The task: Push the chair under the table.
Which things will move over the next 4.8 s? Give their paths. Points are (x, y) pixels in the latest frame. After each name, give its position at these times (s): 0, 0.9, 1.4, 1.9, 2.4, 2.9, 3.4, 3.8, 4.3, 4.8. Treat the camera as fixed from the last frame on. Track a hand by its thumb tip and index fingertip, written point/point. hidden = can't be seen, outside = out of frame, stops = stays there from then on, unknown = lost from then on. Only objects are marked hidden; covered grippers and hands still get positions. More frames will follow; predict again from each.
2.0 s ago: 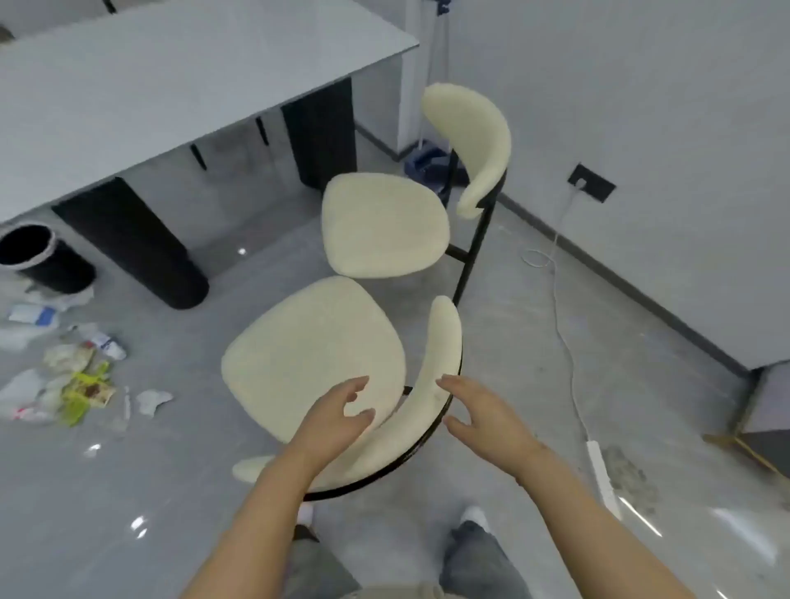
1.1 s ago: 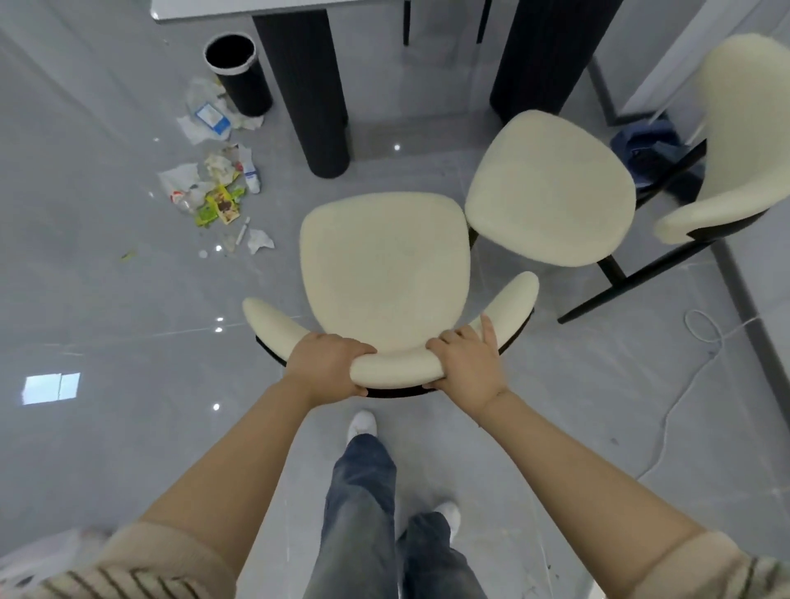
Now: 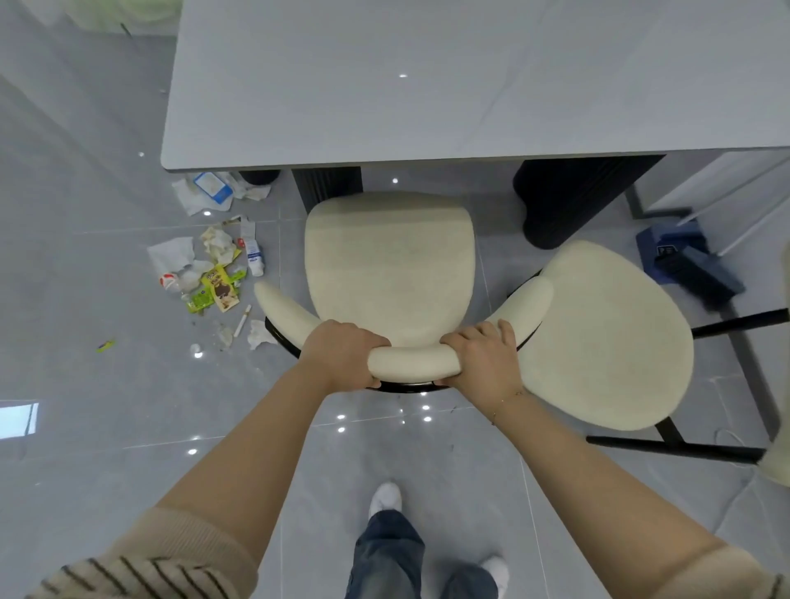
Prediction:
cream chair with black legs: (393, 290) (381, 286) (381, 286) (381, 286) (381, 286) (381, 286) (381, 286) (381, 286) (381, 286) (374, 290)
cream chair with black legs: (623, 340) (623, 340) (623, 340) (626, 344) (607, 344) (627, 363) (597, 321) (570, 281) (564, 271) (568, 274)
left hand: (383, 378)/(385, 355) outside outside outside outside outside (775, 443)/(757, 402) (697, 360)/(685, 321) (670, 330)/(660, 272) (536, 319)/(518, 301)
right hand: (438, 390)/(446, 355) outside outside outside outside outside outside (766, 358)/(746, 332) (736, 335)/(713, 301) (650, 328)/(644, 294)

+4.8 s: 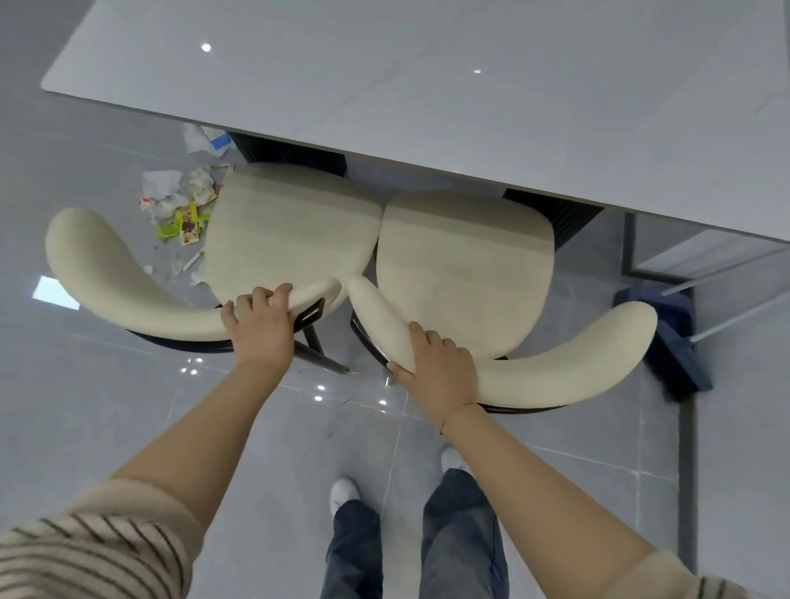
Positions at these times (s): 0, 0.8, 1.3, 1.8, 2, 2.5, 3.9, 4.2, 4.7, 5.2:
cream chair with black legs: (265, 259) (312, 232) (312, 232) (312, 232) (312, 232) (312, 232) hidden hidden hidden hidden
cream chair with black legs: (467, 303) (510, 266) (510, 266) (510, 266) hidden hidden hidden hidden hidden hidden
left hand: (287, 315)/(280, 294) (105, 392)/(125, 362) outside outside outside outside outside outside outside outside
right hand: (391, 362)/(415, 328) (246, 404)/(265, 375) outside outside outside outside outside outside outside outside

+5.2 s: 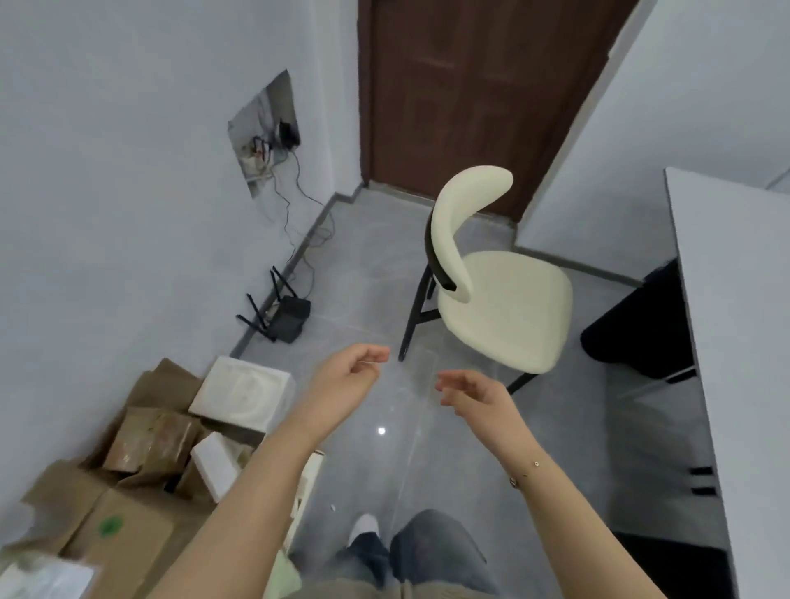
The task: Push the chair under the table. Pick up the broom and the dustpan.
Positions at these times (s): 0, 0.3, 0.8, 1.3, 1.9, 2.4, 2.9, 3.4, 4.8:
cream chair with black legs: (494, 290) (494, 290) (491, 291) (488, 306) (508, 321) (567, 358) (593, 389) (605, 389) (616, 365)
left hand: (375, 367)/(393, 352) (419, 252)/(433, 245) (459, 175)/(474, 175) (453, 178)/(471, 193) (475, 197)/(485, 208) (549, 240)/(566, 254) (604, 286)/(622, 297) (625, 294)/(647, 305) (597, 361)/(606, 377)
right hand: (446, 390)/(434, 376) (472, 274)/(466, 266) (497, 208)/(492, 206) (433, 188)/(457, 209) (456, 217)/(469, 225) (532, 260)/(546, 270) (594, 314)/(612, 322) (617, 322)/(636, 329) (582, 417)/(587, 414)

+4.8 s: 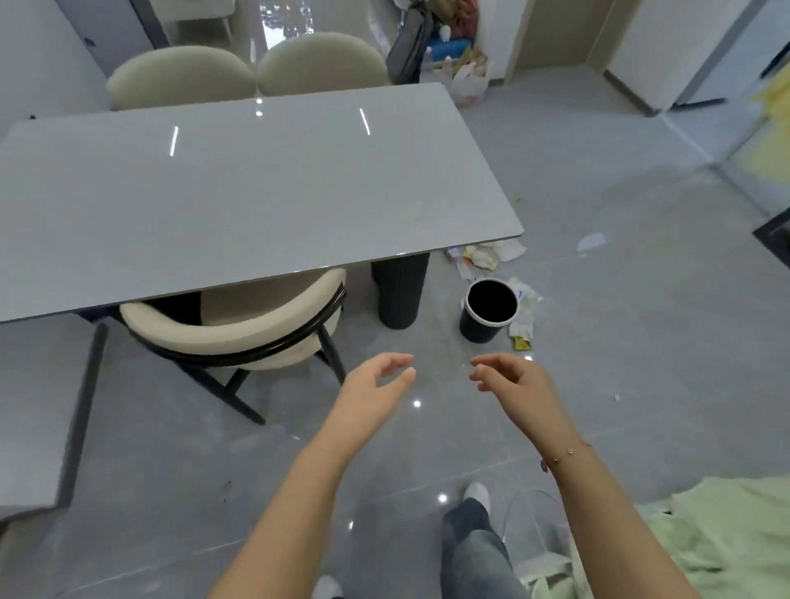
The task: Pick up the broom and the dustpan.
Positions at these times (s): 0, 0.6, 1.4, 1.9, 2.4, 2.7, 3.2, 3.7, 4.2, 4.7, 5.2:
left hand: (413, 369)/(417, 355) (623, 221)/(629, 214) (654, 74)/(658, 70) (630, 3)/(629, 0) outside outside outside outside outside outside outside
right hand: (479, 368)/(468, 363) (666, 234)/(655, 230) (683, 72)/(681, 65) outside outside outside outside outside outside outside outside

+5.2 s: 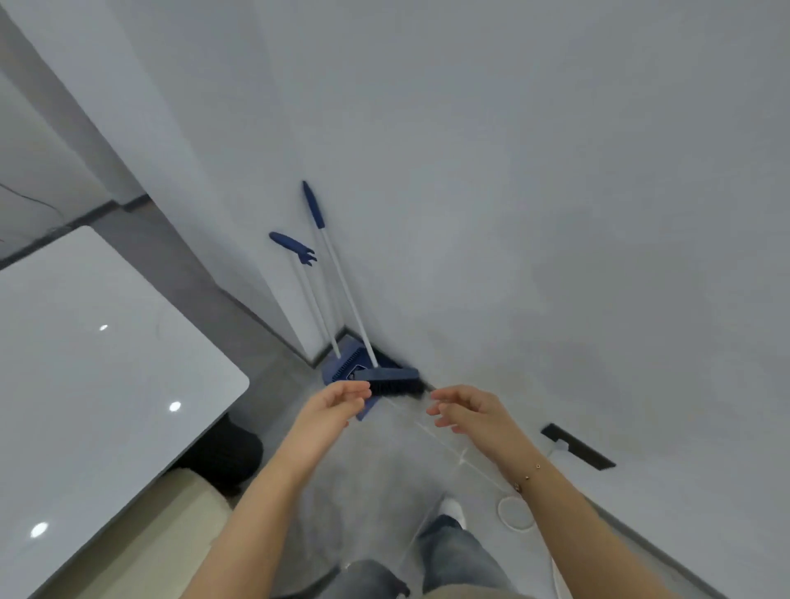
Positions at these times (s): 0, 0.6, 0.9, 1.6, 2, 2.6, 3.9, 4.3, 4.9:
blue broom with white pole: (348, 294) (348, 294) (348, 294) (360, 304) (383, 349) (431, 423) outside outside outside
blue long-handled dustpan: (349, 368) (319, 278) (314, 271) (311, 267) (330, 284) (397, 446) outside hidden hidden
left hand: (361, 401)/(373, 388) (290, 241)/(302, 222) (287, 247)/(295, 246) (290, 260)/(290, 261) (324, 303)/(312, 303) (372, 456)/(361, 478) unknown
right hand: (439, 407)/(428, 399) (360, 257)/(355, 254) (334, 236)/(330, 240) (338, 254)/(332, 255) (370, 309)/(377, 301) (433, 432)/(438, 429) outside unknown

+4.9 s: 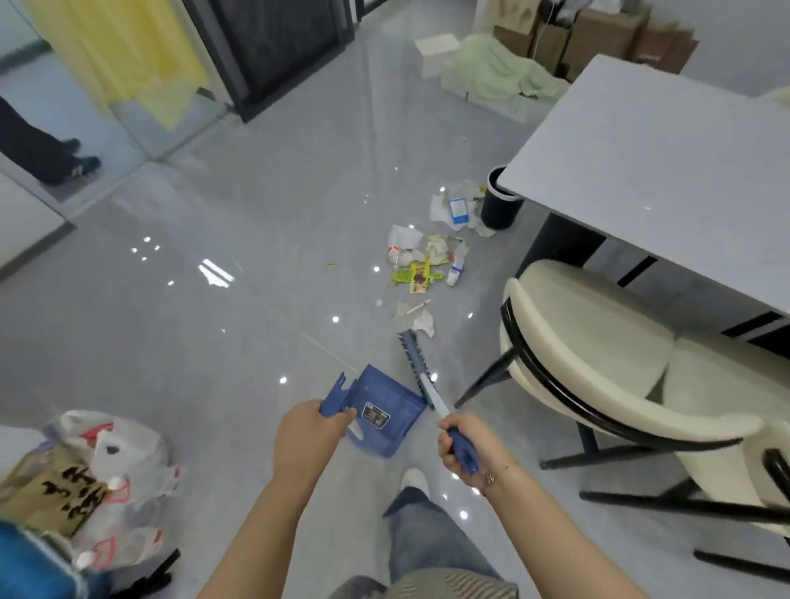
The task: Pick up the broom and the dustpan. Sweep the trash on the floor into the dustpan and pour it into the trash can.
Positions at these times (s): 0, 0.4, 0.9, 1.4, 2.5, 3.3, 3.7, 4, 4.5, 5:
blue broom with white pole: (436, 398) (415, 250) (387, 210) (365, 198) (277, 165) (236, 120) (245, 134) (222, 131) (223, 89) (298, 72)
blue long-handled dustpan: (379, 411) (350, 259) (330, 162) (329, 117) (244, 115) (247, 119) (245, 121) (240, 119) (235, 87) (297, 46)
small crumpled white tissue: (423, 322) (423, 322) (423, 322) (423, 322) (296, 157) (248, 121) (248, 123) (242, 111) (232, 88) (295, 47)
thin white stick: (417, 308) (417, 308) (417, 308) (417, 308) (417, 308) (258, 113) (258, 115) (251, 109) (240, 77) (300, 35)
left hand: (345, 409)/(335, 428) (314, 251)/(307, 264) (315, 150)/(305, 159) (307, 108)/(298, 110) (242, 103)/(232, 96) (237, 109)/(226, 103) (236, 112)/(226, 105) (237, 112)/(226, 106) (233, 78)/(222, 75) (284, 40)/(276, 47)
right hand: (440, 429)/(447, 428) (411, 275)/(416, 268) (382, 231)/(381, 223) (344, 222)/(343, 211) (254, 185)/(249, 176) (224, 142)/(218, 133) (228, 157)/(216, 146) (203, 145)/(203, 146) (210, 111)/(202, 100) (274, 82)/(284, 99)

